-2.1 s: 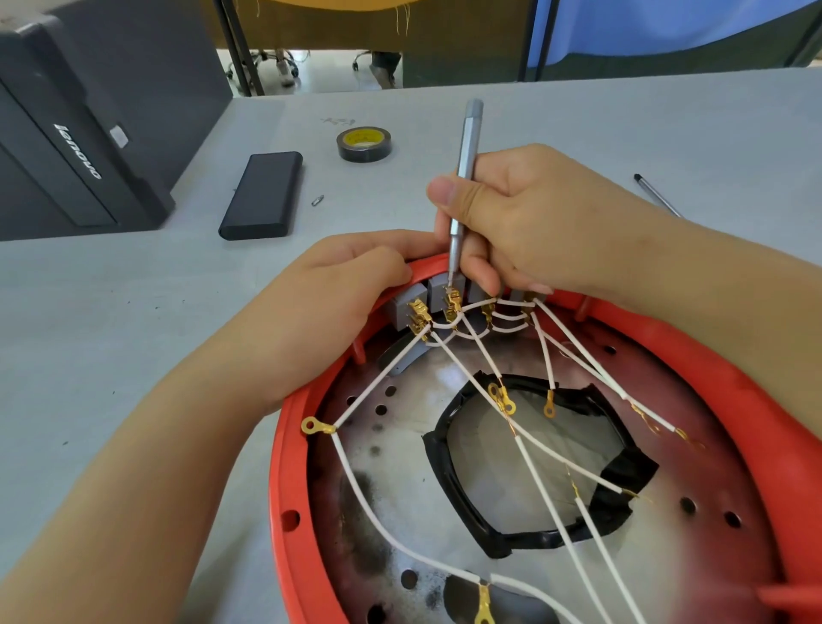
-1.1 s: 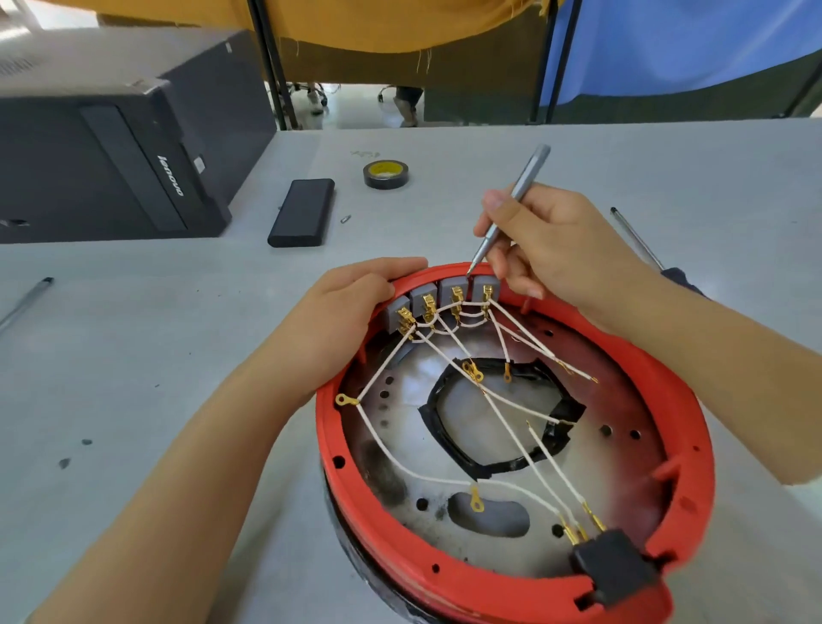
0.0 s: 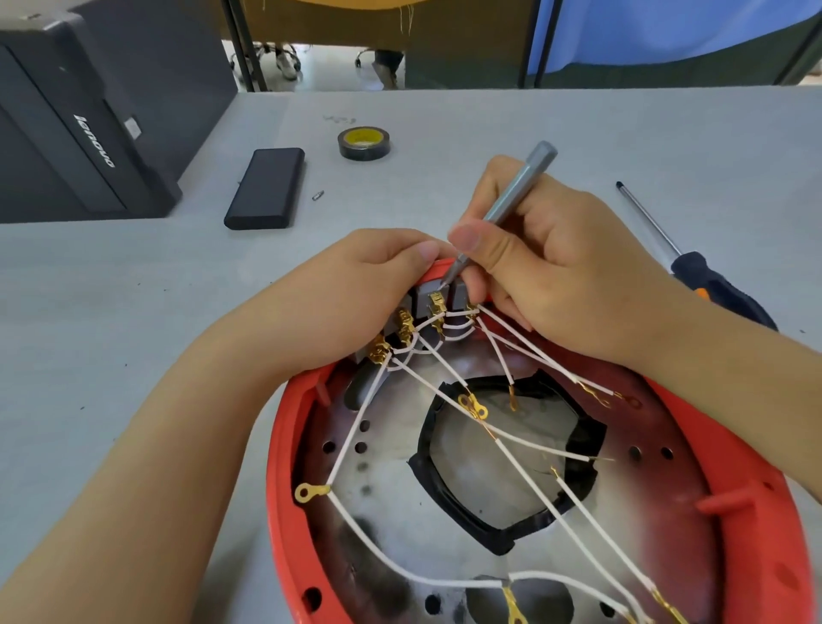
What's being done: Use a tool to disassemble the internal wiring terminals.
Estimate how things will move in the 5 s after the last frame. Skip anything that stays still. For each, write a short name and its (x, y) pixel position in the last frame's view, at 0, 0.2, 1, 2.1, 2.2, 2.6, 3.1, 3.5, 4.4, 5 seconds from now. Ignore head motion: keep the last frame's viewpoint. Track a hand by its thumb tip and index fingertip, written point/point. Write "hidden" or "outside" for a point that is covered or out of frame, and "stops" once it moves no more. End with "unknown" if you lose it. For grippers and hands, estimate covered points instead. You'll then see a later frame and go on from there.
silver precision screwdriver: (497, 214) (493, 216) (484, 204) (483, 206) (483, 204) (468, 205) (480, 201) (458, 204) (450, 207) (534, 186)
right hand: (444, 224)/(466, 242) (441, 218)/(464, 242) (443, 202)/(454, 229) (439, 207)/(452, 227) (442, 205)/(454, 228) (432, 195)/(444, 230) (442, 192)/(450, 227) (424, 191)/(435, 231) (417, 195)/(429, 234) (504, 160)/(498, 210)

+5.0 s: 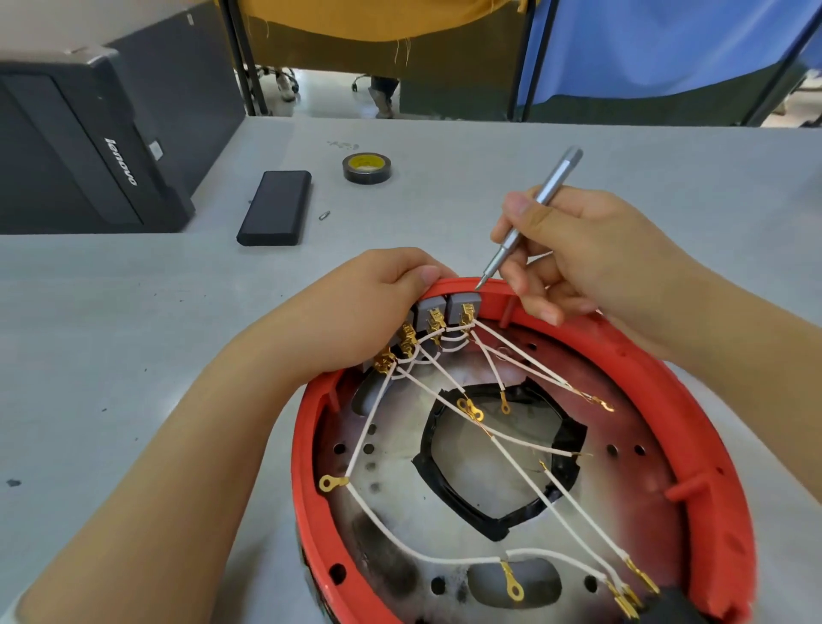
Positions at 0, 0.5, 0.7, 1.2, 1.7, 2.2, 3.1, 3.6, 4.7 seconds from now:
silver precision screwdriver: (527, 217) (507, 234) (495, 241) (508, 241) (509, 241) (504, 247) (510, 246) (497, 245) (478, 232)
round red cooker base with wiring: (509, 466) (500, 475) (497, 475) (496, 476) stops
left hand: (437, 261)/(470, 285) (423, 256)/(429, 292) (446, 261)/(461, 293) (462, 269)/(472, 295) (460, 271)/(468, 296) (454, 267)/(458, 295) (457, 266)/(461, 291) (454, 266)/(458, 291) (455, 270)/(455, 299)
right hand: (501, 194)/(495, 237) (479, 215)/(480, 253) (456, 228)/(467, 262) (473, 230)/(487, 261) (469, 233)/(489, 263) (458, 249)/(483, 271) (460, 249)/(488, 269) (448, 250)/(470, 270) (440, 216)/(456, 250)

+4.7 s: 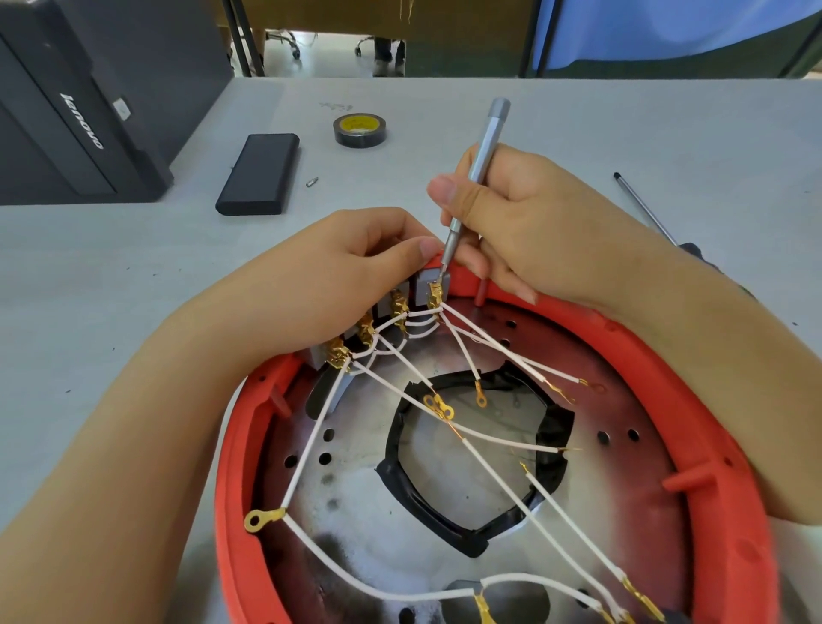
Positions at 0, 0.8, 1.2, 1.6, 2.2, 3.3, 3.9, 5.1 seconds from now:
right hand: (427, 172)/(446, 212) (421, 181)/(440, 229) (427, 188)/(448, 220) (430, 181)/(445, 222) (437, 178)/(455, 214) (435, 173)/(454, 218) (425, 182)/(443, 231) (426, 171)/(437, 216)

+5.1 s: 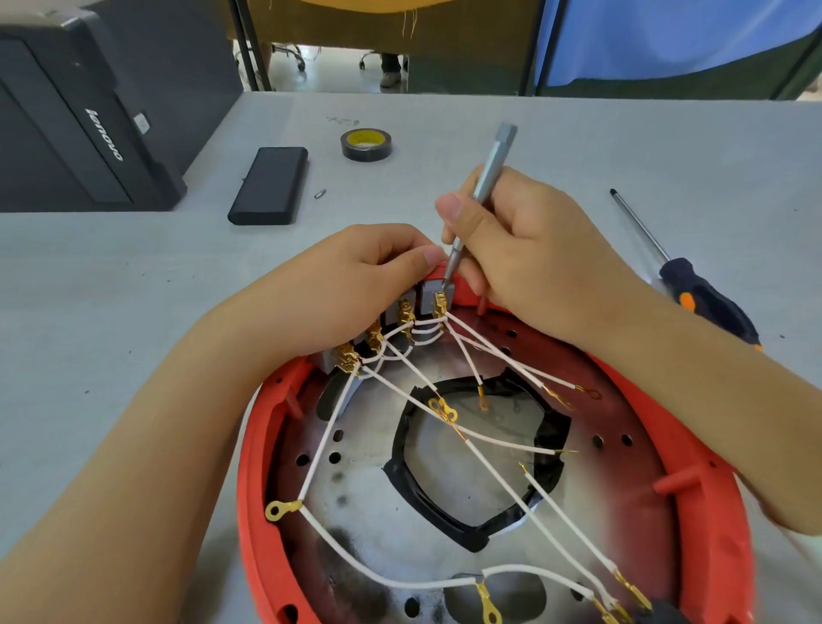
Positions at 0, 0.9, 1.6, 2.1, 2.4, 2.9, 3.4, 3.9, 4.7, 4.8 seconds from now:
silver precision screwdriver: (477, 206) (447, 205) (467, 204) (460, 206) (476, 199) (464, 206) (480, 198) (474, 205) stops
right hand: (435, 189)/(444, 230) (406, 185)/(426, 234) (428, 186)/(437, 231) (420, 188)/(443, 233) (438, 181)/(446, 226) (424, 183)/(442, 230) (444, 179)/(453, 227) (428, 192)/(444, 238) (424, 199)/(439, 239) (425, 198)/(439, 238)

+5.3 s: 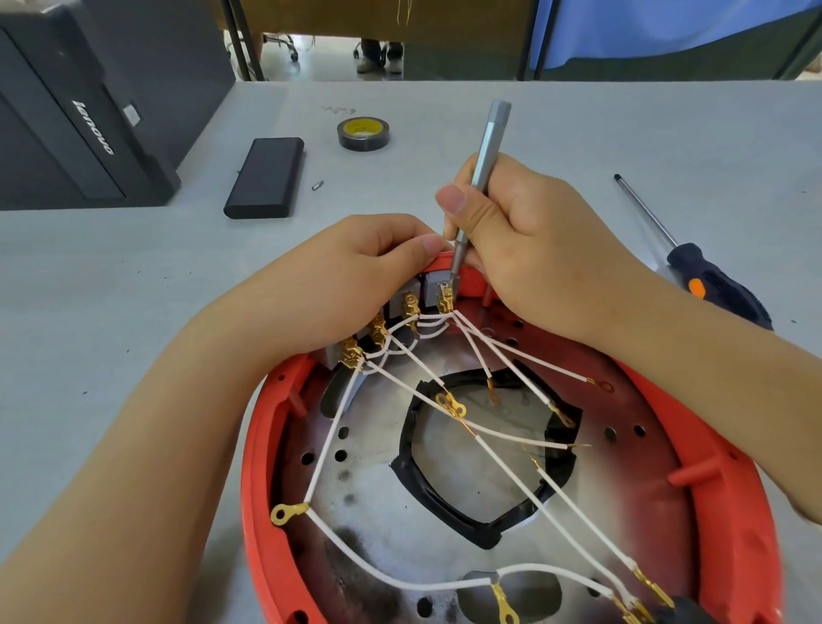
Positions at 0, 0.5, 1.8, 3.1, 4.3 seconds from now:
silver precision screwdriver: (477, 193) (481, 191) (466, 199) (459, 201) (443, 198)
left hand: (446, 230)/(453, 271) (454, 230)/(466, 268) (448, 215)/(462, 276) (442, 218)/(463, 278) (440, 224)/(472, 281)
right hand: (430, 184)/(443, 223) (436, 179)/(452, 223) (424, 187)/(431, 228) (410, 195)/(421, 232) (399, 185)/(410, 236)

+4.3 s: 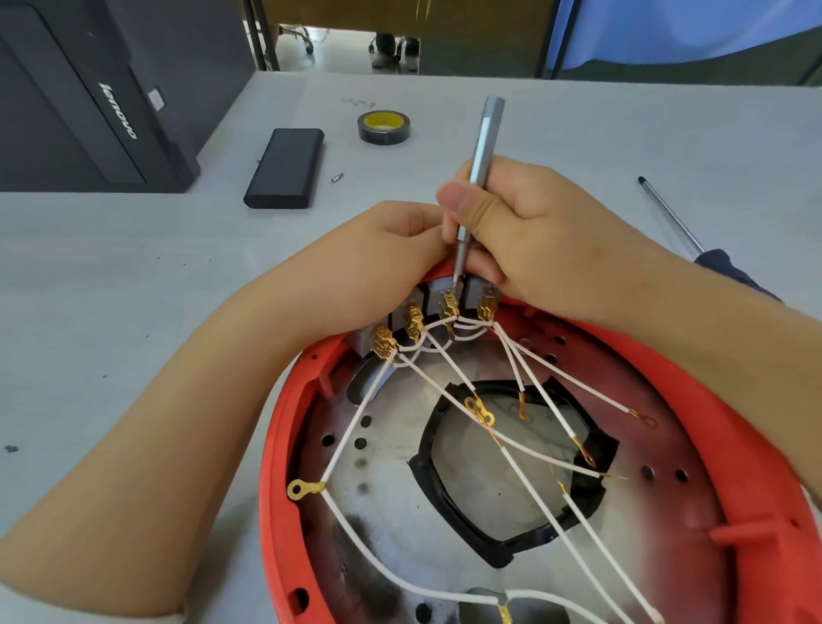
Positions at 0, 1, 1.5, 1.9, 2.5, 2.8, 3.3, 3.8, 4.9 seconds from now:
silver precision screwdriver: (475, 193) (494, 192) (488, 195) (478, 195) (482, 193) (468, 193) (474, 194) stops
left hand: (468, 220)/(502, 279) (460, 249)/(492, 278) (468, 233)/(505, 265) (474, 231)/(511, 270) (467, 228)/(505, 265) (465, 232)/(498, 262) (470, 232)/(504, 267) (472, 234)/(501, 271) (465, 234)/(486, 275)
right hand: (430, 178)/(439, 231) (451, 182)/(460, 215) (444, 180)/(454, 214) (436, 178)/(449, 216) (436, 186)/(447, 216) (423, 179)/(442, 216) (433, 181)/(444, 216) (437, 184)/(450, 215) (428, 186)/(444, 220)

